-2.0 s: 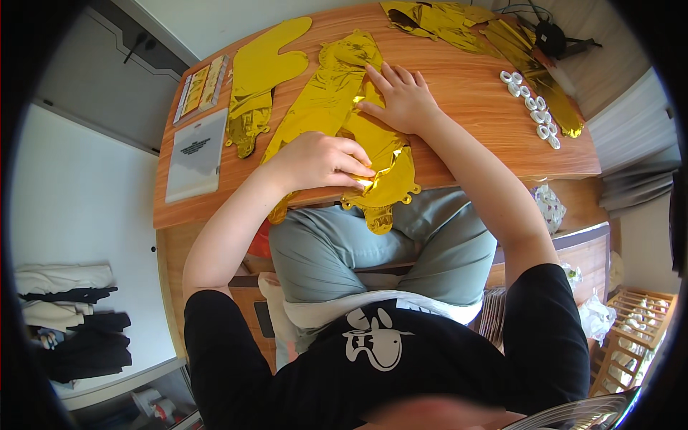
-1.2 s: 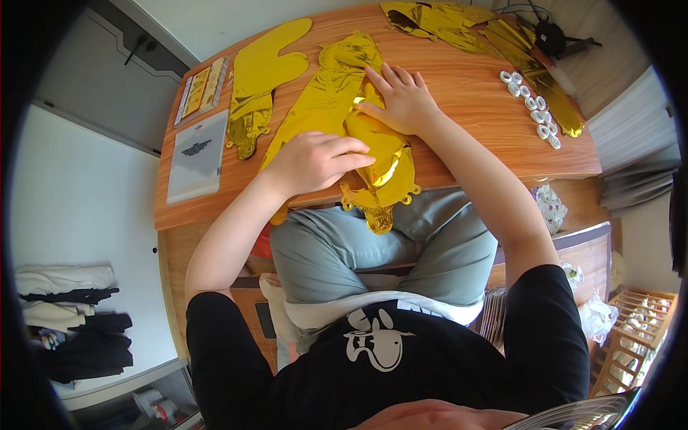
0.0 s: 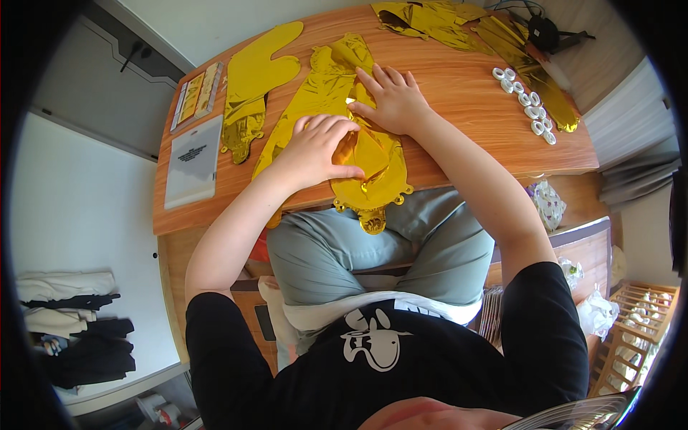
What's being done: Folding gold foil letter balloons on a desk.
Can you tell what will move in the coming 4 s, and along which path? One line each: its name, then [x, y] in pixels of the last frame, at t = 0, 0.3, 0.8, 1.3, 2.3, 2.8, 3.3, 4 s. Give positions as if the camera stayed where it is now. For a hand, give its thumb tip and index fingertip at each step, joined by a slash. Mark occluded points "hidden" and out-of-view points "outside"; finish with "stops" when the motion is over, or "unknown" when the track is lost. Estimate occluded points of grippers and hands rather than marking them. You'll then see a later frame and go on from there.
gold foil letter balloon: [344, 123] [346, 124] [346, 124] [348, 125] [335, 128] [354, 123] [365, 123] [368, 124]
left hand: [361, 176]/[356, 126] [359, 175]/[348, 109] [360, 183]/[352, 105] [362, 196]/[364, 108] [275, 204]/[280, 217] [372, 166]/[346, 162] [360, 130]/[360, 123] unknown

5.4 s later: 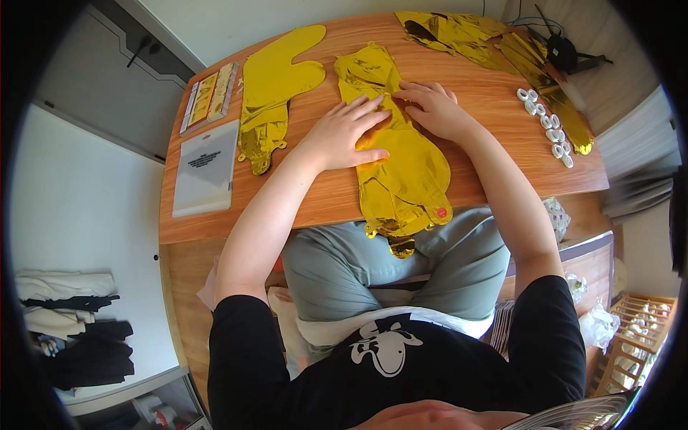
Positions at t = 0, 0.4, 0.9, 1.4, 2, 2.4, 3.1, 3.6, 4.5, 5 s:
left hand: [384, 156]/[387, 109] [388, 158]/[389, 113] [388, 157]/[391, 112] [377, 151]/[396, 116] [371, 152]/[396, 115] [368, 151]/[395, 114] [376, 154]/[395, 115] [377, 154]/[395, 115] [388, 159]/[396, 115] [390, 159]/[393, 113]
right hand: [410, 110]/[398, 94] [409, 110]/[398, 93] [399, 124]/[388, 109] [389, 189]/[362, 185] [389, 188]/[367, 181] [387, 192]/[365, 184] [384, 192]/[368, 184] [386, 181]/[369, 175] [406, 109]/[401, 98] [403, 110]/[397, 95]

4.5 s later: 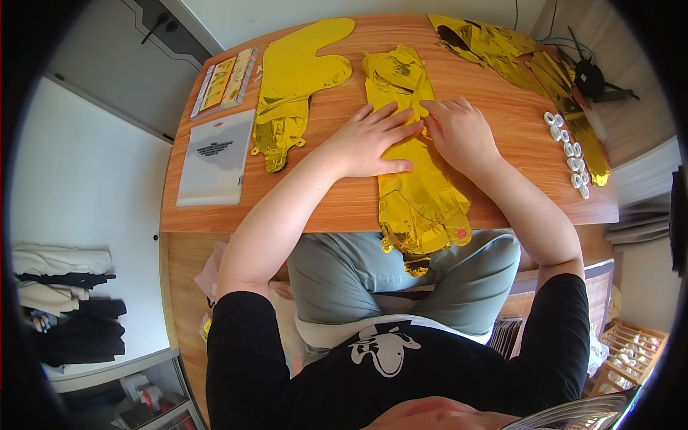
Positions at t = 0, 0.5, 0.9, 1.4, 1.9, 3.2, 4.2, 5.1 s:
right hand: [433, 120]/[428, 107] [429, 120]/[425, 103] [428, 120]/[423, 103] [428, 120]/[423, 102] [426, 125]/[421, 103] [420, 132]/[417, 111] [409, 167]/[395, 153] [402, 199]/[383, 193]

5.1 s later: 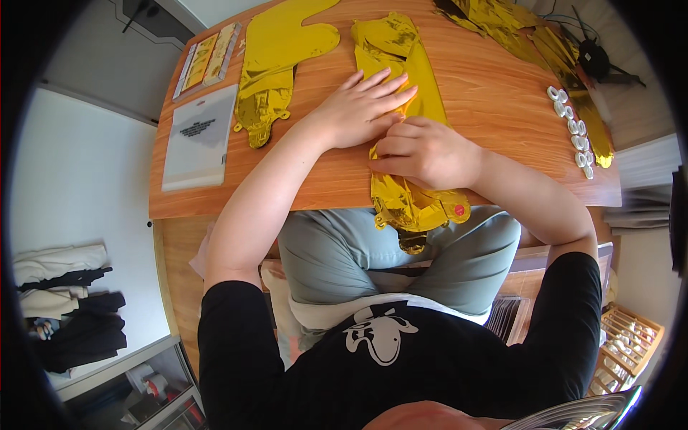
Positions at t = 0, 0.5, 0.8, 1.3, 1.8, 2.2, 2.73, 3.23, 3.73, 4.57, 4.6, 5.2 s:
gold foil letter balloon: [409, 123] [405, 119] [408, 118] [396, 113] [403, 114] [401, 114] [408, 117] [410, 123] [408, 125] [415, 125] stops
left hand: [396, 119]/[414, 90] [396, 123]/[411, 92] [365, 63]/[357, 36] [353, 30]/[341, 15] [360, 69]/[358, 45] [358, 71]/[352, 40] [386, 115]/[402, 85] [393, 108]/[403, 78] [403, 130]/[408, 90] [410, 144]/[413, 90] [411, 143]/[414, 89] unknown
right hand: [398, 172]/[376, 166] [395, 179]/[374, 171] [394, 181]/[369, 173] [389, 182]/[367, 173] [391, 185]/[371, 175] [391, 185]/[371, 175] [395, 184]/[369, 176] [427, 90]/[418, 82] [428, 86]/[416, 78] [451, 148]/[456, 123] [451, 147]/[456, 121] [471, 165]/[468, 126]

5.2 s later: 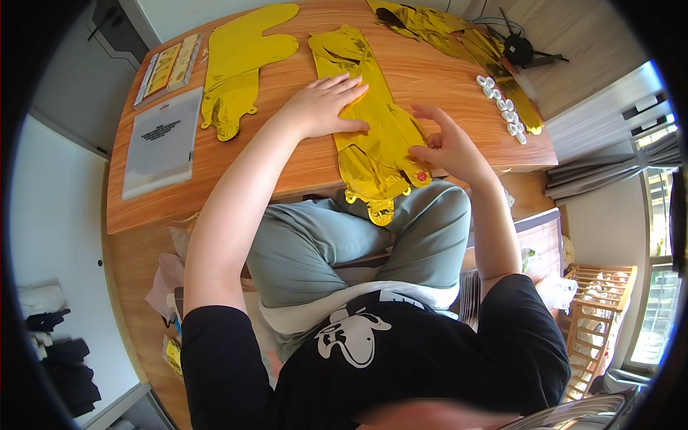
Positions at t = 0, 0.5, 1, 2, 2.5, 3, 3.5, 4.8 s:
right hand: [419, 140]/[413, 111] [424, 140]/[406, 128] [390, 147]/[371, 139] [383, 147]/[371, 137] [387, 148]/[377, 115] [391, 168]/[368, 103] [382, 151]/[372, 101] [378, 185]/[370, 164]

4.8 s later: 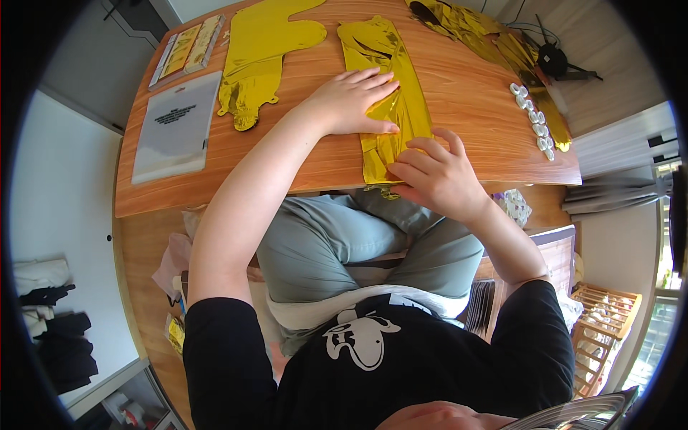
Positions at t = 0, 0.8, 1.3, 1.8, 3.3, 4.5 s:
gold foil letter balloon: [391, 107] [394, 114] [387, 129] [387, 143] stops
right hand: [401, 189]/[395, 168] [442, 153]/[430, 135] [441, 184]/[425, 157] [417, 195]/[398, 183] [425, 187]/[419, 174] [415, 191]/[406, 172]

